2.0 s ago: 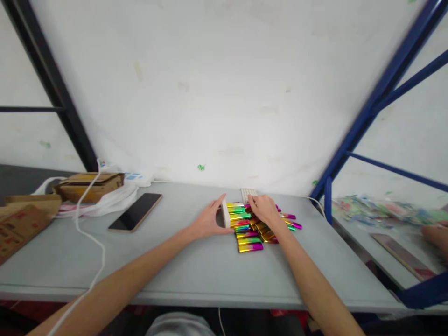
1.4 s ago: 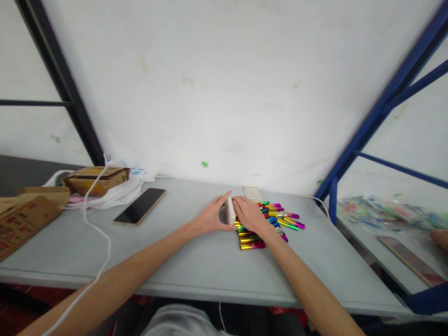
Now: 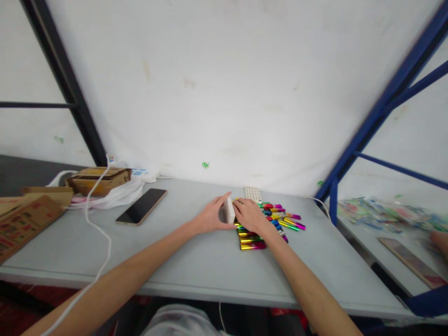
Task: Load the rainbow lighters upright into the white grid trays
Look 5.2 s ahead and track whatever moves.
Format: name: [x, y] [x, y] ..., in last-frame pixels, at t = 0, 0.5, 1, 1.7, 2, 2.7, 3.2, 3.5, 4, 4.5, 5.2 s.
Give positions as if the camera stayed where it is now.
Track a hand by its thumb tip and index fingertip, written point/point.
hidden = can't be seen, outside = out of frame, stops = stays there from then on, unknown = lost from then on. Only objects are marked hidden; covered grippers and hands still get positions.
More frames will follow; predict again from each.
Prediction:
white grid tray: [230, 211] [224, 211] [225, 212] [223, 212] [217, 210] [206, 194] [220, 190] stops
white grid tray: [253, 194] [253, 194] [253, 194] [253, 194] [253, 194] [253, 194] [253, 194] [253, 194] [253, 194] [251, 191] [233, 174]
bunch of rainbow lighters: [243, 220] [238, 216] [238, 215] [237, 218] [230, 217] [229, 217] [234, 219] stops
left hand: [235, 228]/[232, 192] [228, 229]/[231, 195] [230, 230]/[232, 197] [227, 231]/[230, 199] [219, 227]/[224, 197] [208, 204]/[203, 191] [222, 197]/[221, 184] [221, 197]/[220, 184] [239, 189]/[240, 185] [249, 192]/[247, 188] [227, 172]/[227, 175]
right hand: [233, 207]/[232, 210] [241, 204]/[239, 207] [231, 210]/[230, 211] [225, 215]/[223, 209] [226, 214]/[226, 213] [225, 212]/[225, 211] [246, 200]/[247, 201] [249, 199]/[250, 197] [263, 196]/[263, 199] [259, 198]/[258, 202] [258, 201]/[258, 203]

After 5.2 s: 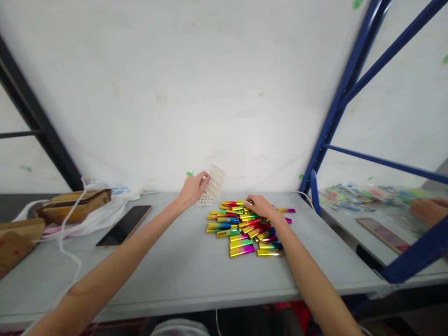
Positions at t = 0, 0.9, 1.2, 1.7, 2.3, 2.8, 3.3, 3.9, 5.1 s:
white grid tray: [214, 180] [180, 236] [183, 231] [186, 228] [198, 222] [201, 221] [208, 223] stops
gold and silver lighter: hidden [243, 199] [242, 196] [217, 204] [209, 208] [208, 209] [211, 209] [211, 205] [197, 211]
left hand: [210, 179]/[210, 182] [175, 253]/[176, 231] [175, 246]/[177, 227] [178, 240]/[178, 216] [192, 233]/[195, 209] [200, 229]/[201, 211] [205, 232]/[205, 210] [205, 233]/[203, 217] [202, 232]/[201, 216]
right hand: [245, 203]/[246, 204] [246, 201]/[247, 201] [243, 197]/[244, 197] [218, 193]/[216, 200] [205, 202]/[208, 216] [203, 204]/[208, 219] [205, 206]/[214, 218] [207, 205]/[212, 213] [212, 204]/[213, 205]

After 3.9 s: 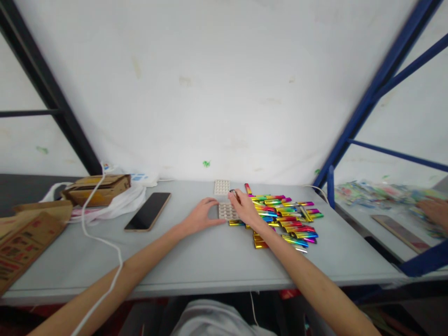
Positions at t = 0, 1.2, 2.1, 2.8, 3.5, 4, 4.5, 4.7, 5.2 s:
gold and silver lighter: [233, 194] [219, 198] stops
red and gold lighter: [249, 189] [249, 189] [235, 178] [238, 195] [233, 196] [223, 203] [219, 204] stops
right hand: [229, 194]/[233, 202] [233, 193]/[232, 195] [239, 169]/[237, 172] [232, 191]/[237, 205] [227, 194]/[227, 201] [222, 201]/[225, 206] [222, 205]/[228, 206] [236, 208]/[237, 211] [245, 230]/[242, 227]

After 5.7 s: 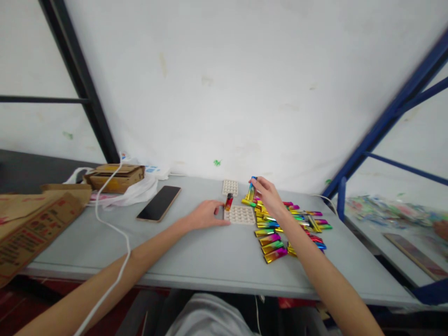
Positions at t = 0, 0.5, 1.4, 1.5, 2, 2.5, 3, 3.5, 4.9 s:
blue and gold lighter: [251, 189] [248, 195] [243, 201] [242, 201] [244, 204] [234, 207] [229, 205] stops
magenta and gold lighter: [276, 255] [276, 255] [276, 255] [276, 255] [276, 255] [276, 255] [276, 255] [276, 255] [270, 248]
right hand: [251, 181]/[251, 186] [251, 182]/[244, 196] [242, 187]/[239, 206] [243, 187]/[238, 206] [241, 194]/[243, 208] [230, 201]/[231, 204] [229, 206]/[229, 207] [230, 205]/[230, 206] [279, 251]/[274, 247]

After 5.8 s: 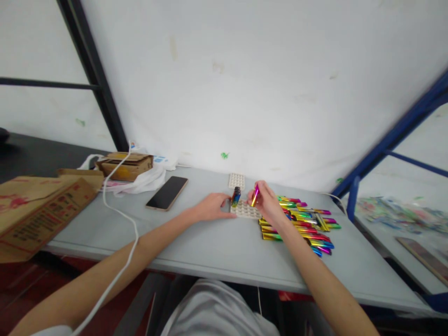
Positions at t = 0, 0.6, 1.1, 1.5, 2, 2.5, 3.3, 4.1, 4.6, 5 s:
magenta and gold lighter: [255, 195] [255, 203] [250, 201] [242, 202] [237, 203] stops
gold and silver lighter: hidden [307, 250] [307, 250] [307, 250] [307, 250] [307, 250] [307, 250] [302, 249] [311, 232] [289, 197]
right hand: [259, 181]/[256, 188] [251, 192]/[255, 208] [253, 189]/[241, 196] [240, 198]/[242, 199] [235, 202]/[238, 204] [276, 207]/[274, 208] [292, 229]/[289, 227] [315, 257]/[311, 254] [322, 226]/[318, 226] [294, 182]/[289, 188]

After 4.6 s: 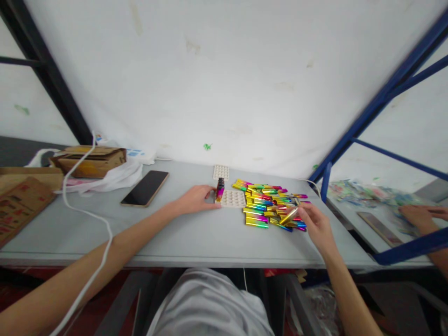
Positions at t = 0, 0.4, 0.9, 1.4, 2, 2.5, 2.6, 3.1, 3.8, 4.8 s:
gold and silver lighter: [289, 216] [269, 185] [237, 188] [240, 192] [232, 189] [221, 197] [220, 198] stops
gold metallic lighter: hidden hidden hidden hidden hidden hidden hidden hidden [262, 183] [237, 186]
right hand: [299, 209]/[296, 210] [273, 170]/[269, 177] [242, 175]/[238, 198] [238, 182]/[241, 198] [226, 187]/[229, 193] [217, 194]/[227, 201] [215, 195]/[225, 199] [247, 180]/[248, 188] [260, 182]/[260, 181] [232, 178]/[229, 177]

